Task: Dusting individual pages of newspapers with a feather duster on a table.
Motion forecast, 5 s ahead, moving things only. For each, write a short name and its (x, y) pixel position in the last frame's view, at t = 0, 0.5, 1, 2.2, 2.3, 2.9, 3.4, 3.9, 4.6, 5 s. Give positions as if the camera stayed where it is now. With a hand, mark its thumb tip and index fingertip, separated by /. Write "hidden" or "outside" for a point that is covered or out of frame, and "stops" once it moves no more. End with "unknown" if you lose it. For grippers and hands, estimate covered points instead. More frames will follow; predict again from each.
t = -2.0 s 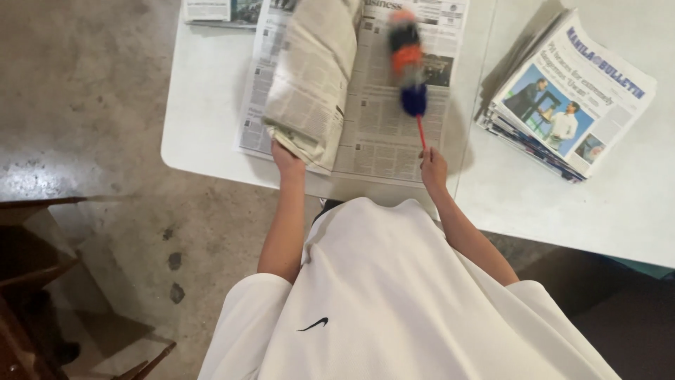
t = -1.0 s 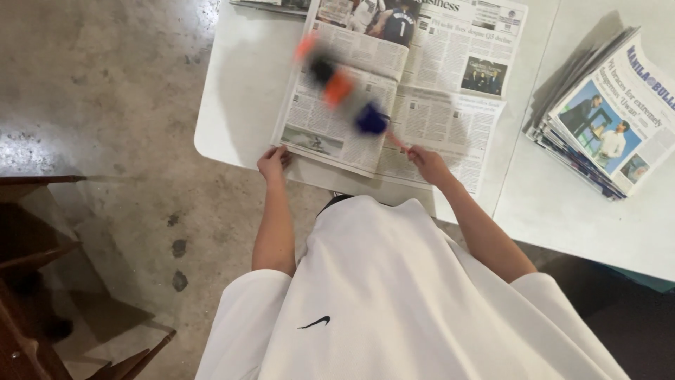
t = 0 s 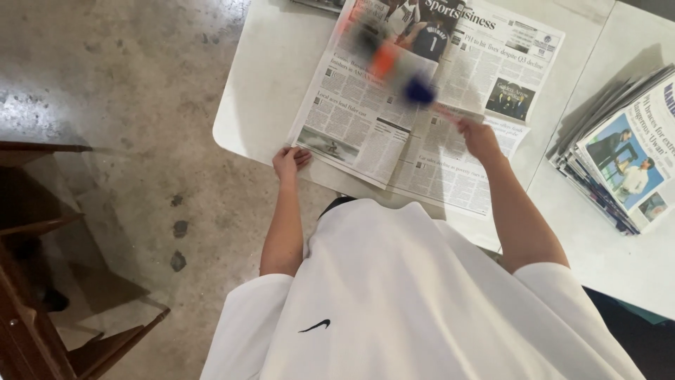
multicolored feather duster: (401, 76) (433, 69) (411, 124) (538, 111) (528, 111) (544, 117) (571, 104) (433, 97) (435, 84) (471, 92)
newspaper with 'Uwan batters Bicol and Luzon' headline: (426, 97) (413, 87) (402, 80) (402, 80) (402, 80) (405, 73) (412, 78) (405, 82) (413, 85) (417, 92)
left hand: (297, 148)/(295, 150) (286, 142)/(284, 143) (333, 139)/(326, 126) (435, 191)/(448, 178) (438, 191)/(450, 177) (447, 179)/(450, 175) (393, 128)/(391, 122) (296, 143)/(309, 126) (301, 119)/(291, 119) (304, 144)/(293, 149)
right hand: (466, 134)/(459, 125) (478, 145)/(474, 140) (467, 186)/(465, 179) (525, 188)/(517, 194) (531, 191)/(525, 198) (534, 195)/(522, 201) (534, 179)/(521, 187) (458, 168)/(456, 176) (452, 157)/(453, 163) (475, 160)/(468, 167)

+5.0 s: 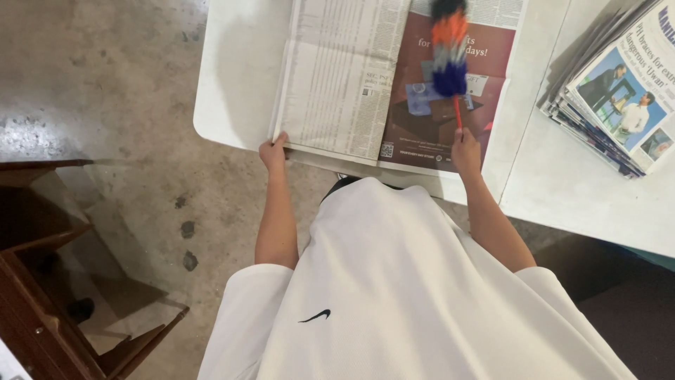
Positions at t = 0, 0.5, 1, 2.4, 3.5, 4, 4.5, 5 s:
multicolored feather duster: (450, 57) (384, 78) (403, 46) (410, 109) (530, 27) (531, 65) (525, 62) (508, 31)
newspaper with 'Uwan batters Bicol and Luzon' headline: (397, 65) (401, 72) (404, 73) (372, 57) (372, 57) (372, 57) (369, 52) (361, 58)
left hand: (288, 132)/(278, 139) (287, 141)/(284, 142) (285, 141)/(283, 143) (339, 142)/(336, 105) (359, 128)/(360, 113) (448, 163)/(451, 150) (436, 138)/(440, 135) (347, 103)/(343, 92)
right hand: (462, 128)/(456, 137) (456, 117)/(460, 121) (474, 110)/(473, 111) (448, 174)/(451, 173) (515, 106)/(505, 111) (533, 146)/(522, 153) (529, 141)/(517, 151) (498, 120)/(485, 132)

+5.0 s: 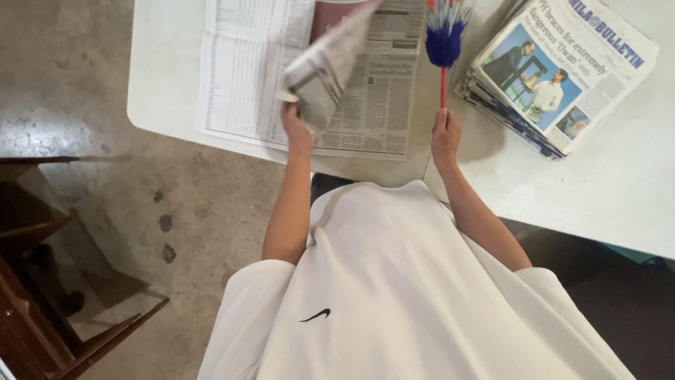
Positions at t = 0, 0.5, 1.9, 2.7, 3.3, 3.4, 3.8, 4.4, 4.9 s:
multicolored feather duster: (446, 21) (376, 64) (358, 22) (495, 32) (462, 29) (394, 61) (471, 63) (473, 64) (434, 41)
newspaper with 'Uwan batters Bicol and Luzon' headline: (313, 53) (319, 65) (368, 70) (361, 68) (325, 58) (325, 58) (325, 58) (325, 58) (316, 66)
left hand: (298, 97)/(294, 86) (231, 135)/(235, 127) (258, 140)/(259, 145) (241, 140)/(238, 141) (319, 127)/(314, 103) (318, 121)/(311, 100) (324, 111)/(305, 90) (390, 148)/(398, 133) (377, 137)/(386, 125)
right hand: (444, 109)/(434, 122) (410, 128)/(412, 138) (403, 95)/(404, 97) (458, 110)/(451, 117) (464, 110)/(457, 116) (443, 138)/(439, 130) (476, 143)/(475, 146) (469, 142)/(461, 151) (429, 119)/(422, 131)

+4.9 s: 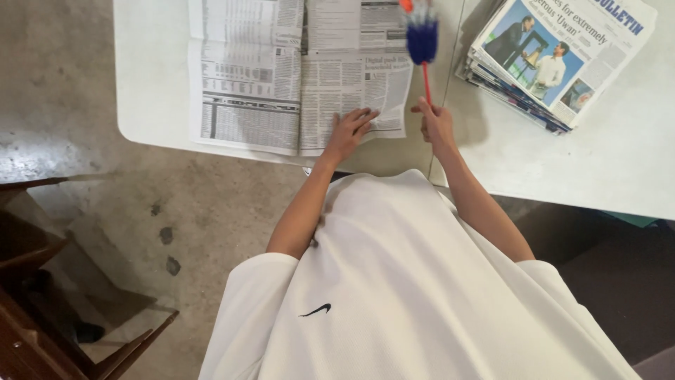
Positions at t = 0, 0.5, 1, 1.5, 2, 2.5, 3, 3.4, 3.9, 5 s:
multicolored feather duster: (420, 19) (377, 20) (426, 33) (467, 45) (343, 32) (373, 32) (381, 27) (387, 21) (348, 19) (283, 79)
newspaper with 'Uwan batters Bicol and Luzon' headline: (303, 55) (272, 60) (294, 60) (305, 68) (290, 80) (280, 61) stops
left hand: (371, 123)/(379, 111) (364, 116)/(359, 109) (236, 76)/(234, 80) (209, 134)/(198, 130) (287, 120)/(285, 83) (293, 121)/(284, 85) (286, 113)/(274, 79) (286, 124)/(267, 84) (270, 109)/(245, 87) (251, 140)/(222, 109)
right hand: (422, 100)/(416, 113) (365, 99)/(375, 109) (399, 119)/(405, 126) (425, 124)/(437, 131) (366, 100)/(371, 82) (378, 106)/(387, 94) (387, 95)/(385, 104) (397, 86)/(395, 98) (384, 90)/(383, 97) (359, 96)/(365, 96)

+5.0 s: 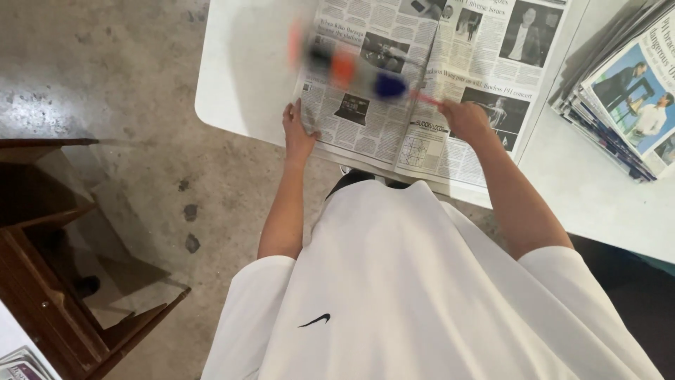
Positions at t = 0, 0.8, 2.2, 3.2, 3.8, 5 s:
multicolored feather duster: (365, 77) (536, 79) outside (321, 143) (321, 106) (480, 93)
newspaper with 'Uwan batters Bicol and Luzon' headline: (426, 70) (426, 70) (387, 66) (369, 68) (360, 72) (390, 94)
left hand: (320, 134)/(298, 99) (323, 118)/(307, 97) (383, 113)/(381, 105) (284, 140)/(285, 141) (292, 131)/(272, 121) (305, 131)/(305, 117)
right hand: (443, 107)/(446, 106) (509, 148)/(506, 153) (587, 141)/(563, 147) (421, 148)/(413, 143) (417, 126)/(417, 123) (422, 133)/(440, 109)

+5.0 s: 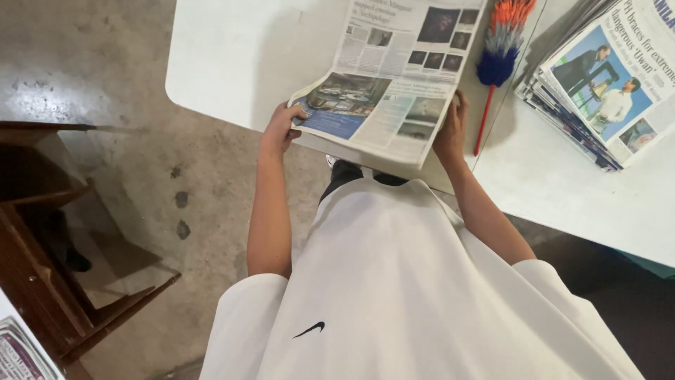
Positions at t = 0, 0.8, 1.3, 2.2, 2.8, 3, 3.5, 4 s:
newspaper with 'Uwan batters Bicol and Luzon' headline: (392, 76) (397, 33) (385, 24) outside outside stops
left hand: (304, 116)/(304, 102) (292, 48)/(273, 27) (352, 44)/(355, 25) (251, 19)/(249, 11) (267, 29)/(248, 5) (295, 53)/(293, 38) (422, 87)/(430, 73) (500, 109)/(492, 81)
right hand: (424, 118)/(443, 92) (444, 91)/(450, 92) (405, 70)/(437, 39) (385, 52)/(391, 35) (376, 34)/(386, 19) (398, 73)/(397, 64) (519, 150)/(523, 143) (557, 183)/(575, 190)

